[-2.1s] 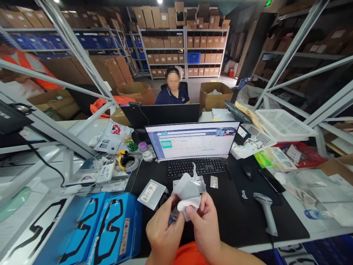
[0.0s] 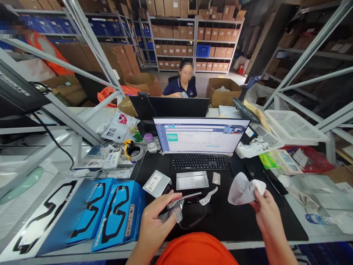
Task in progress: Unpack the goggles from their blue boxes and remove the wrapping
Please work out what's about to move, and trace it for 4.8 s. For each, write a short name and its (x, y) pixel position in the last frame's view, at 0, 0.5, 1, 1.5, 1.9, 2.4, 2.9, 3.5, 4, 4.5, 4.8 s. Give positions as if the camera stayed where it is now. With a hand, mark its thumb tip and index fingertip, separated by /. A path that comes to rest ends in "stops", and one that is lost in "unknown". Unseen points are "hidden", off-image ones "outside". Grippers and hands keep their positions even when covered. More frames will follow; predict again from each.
clear goggles: (188, 209) (186, 220) (186, 218) (187, 217) (186, 217) (186, 207) (195, 205) (193, 206) (196, 199) (196, 204) (192, 206)
light grey cleaning cloth: (244, 189) (247, 196) (246, 192) (235, 207) (231, 205) (202, 200) (206, 209) (209, 219) (202, 210) (204, 218) (226, 206)
left hand: (175, 207)/(180, 197) (169, 221)/(184, 206) (167, 221)/(183, 205) (172, 216)/(182, 204) (170, 219)/(183, 205) (186, 208)/(186, 195) (186, 205)/(184, 199) (189, 208)/(191, 199) (192, 215)/(196, 202) (193, 210)/(198, 201) (183, 204)/(190, 195)
right hand: (254, 189)/(255, 187) (251, 192)/(250, 193) (247, 193)/(247, 192) (235, 197)/(238, 197) (230, 198)/(230, 202) (209, 203)/(207, 195) (215, 197)/(216, 204) (215, 236)/(204, 216) (203, 209)/(207, 211) (211, 213)/(214, 218) (233, 207)/(235, 201)

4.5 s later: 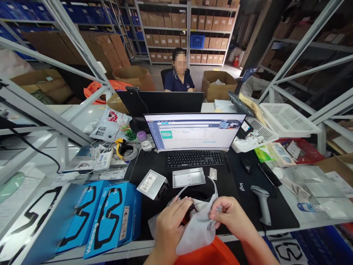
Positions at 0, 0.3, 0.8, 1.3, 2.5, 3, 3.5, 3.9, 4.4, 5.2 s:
clear goggles: (192, 205) (188, 207) (189, 204) (194, 217) (206, 203) (202, 203) (194, 202) (193, 199) (189, 199) (196, 212)
light grey cleaning cloth: (199, 227) (225, 205) (203, 207) (202, 227) (209, 206) (205, 197) (238, 175) stops
left hand: (188, 212)/(194, 202) (178, 206)/(185, 196) (183, 206)/(191, 199) (188, 212)/(196, 211) (189, 220)/(208, 210) (194, 213)/(201, 212) (190, 210)/(192, 211) (190, 193)/(189, 195) (175, 209)/(168, 196) (186, 211)/(187, 214)
right hand: (208, 215)/(210, 218) (229, 205)/(231, 199) (212, 224)/(204, 203) (200, 222)/(212, 222) (216, 200)/(232, 209) (216, 193)/(226, 199) (237, 179)/(240, 181) (199, 215)/(191, 209) (211, 197)/(203, 199) (213, 199)/(209, 204)

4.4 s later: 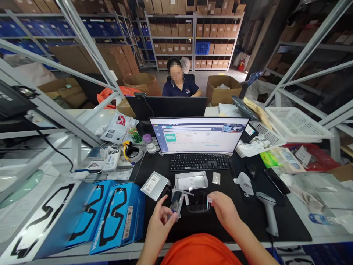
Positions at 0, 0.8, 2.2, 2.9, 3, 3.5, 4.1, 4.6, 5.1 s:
clear goggles: (191, 202) (197, 214) (228, 195) (220, 206) (219, 205) (211, 207) (201, 210) (199, 208) (204, 201)
grey pouch with blue drawstring: (158, 225) (158, 225) (190, 202) (188, 199) (188, 199) (187, 199) (189, 200) (189, 207) (184, 196)
white protective sleeve: hidden hidden hidden (204, 201) (204, 201) (199, 200) (193, 200) (194, 198) (195, 195)
left hand: (176, 210)/(170, 197) (187, 213)/(188, 216) (193, 211)/(195, 214) (201, 200)/(201, 208) (201, 197)/(200, 207) (196, 200)/(196, 210) (196, 197)/(193, 199) (203, 199)/(205, 200) (188, 202)/(187, 205)
right hand: (212, 200)/(204, 202) (214, 202)/(211, 207) (244, 199)/(240, 200) (238, 210)/(233, 214) (235, 209)/(230, 213) (226, 214)/(217, 210) (217, 219)/(205, 211) (212, 214)/(202, 206) (212, 202)/(205, 201)

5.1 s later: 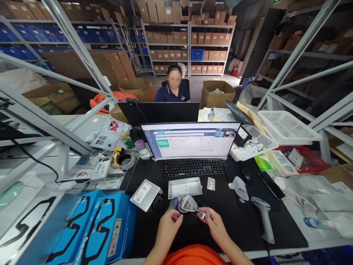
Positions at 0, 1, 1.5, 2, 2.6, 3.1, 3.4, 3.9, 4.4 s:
clear goggles: (196, 210) (186, 221) hidden hidden hidden hidden hidden hidden hidden
grey pouch with blue drawstring: (176, 205) (171, 216) (161, 224) (158, 227) (163, 215) (163, 221) (158, 227) (163, 221) (159, 221)
white protective sleeve: (188, 204) (177, 218) (173, 217) (174, 219) (190, 209) (196, 212) (181, 221) (178, 232) (179, 229)
left hand: (180, 212)/(180, 215) (172, 229)/(173, 238) (173, 230)/(174, 239) (181, 233)/(180, 246) (159, 218)/(163, 215) (159, 230)/(163, 225) (155, 239)/(162, 222) (161, 238)/(163, 215) (167, 241)/(174, 214)
right hand: (204, 211)/(198, 210) (194, 226)/(187, 222) (188, 221)/(184, 226) (183, 226)/(177, 218) (198, 215)/(194, 219) (205, 222)/(201, 218) (191, 229)/(188, 229) (187, 236)/(182, 239) (187, 230)/(179, 222)

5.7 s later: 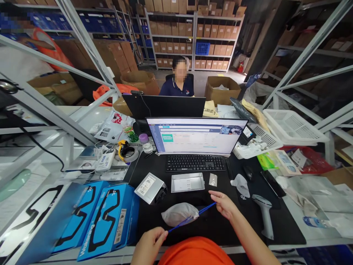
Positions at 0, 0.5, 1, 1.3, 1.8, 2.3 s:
grey pouch with blue drawstring: (180, 214) (184, 213) (183, 218) (218, 196) (184, 217) (190, 207)
left hand: (166, 229)/(162, 243) (176, 224)/(172, 209) (182, 229)/(189, 228) (179, 227)/(183, 215) (185, 229)/(189, 230) (183, 230)/(188, 230)
right hand: (210, 194)/(210, 192) (212, 193)/(212, 197) (192, 230)/(184, 214) (216, 195)/(220, 189) (193, 218)/(188, 213) (197, 210)/(193, 205)

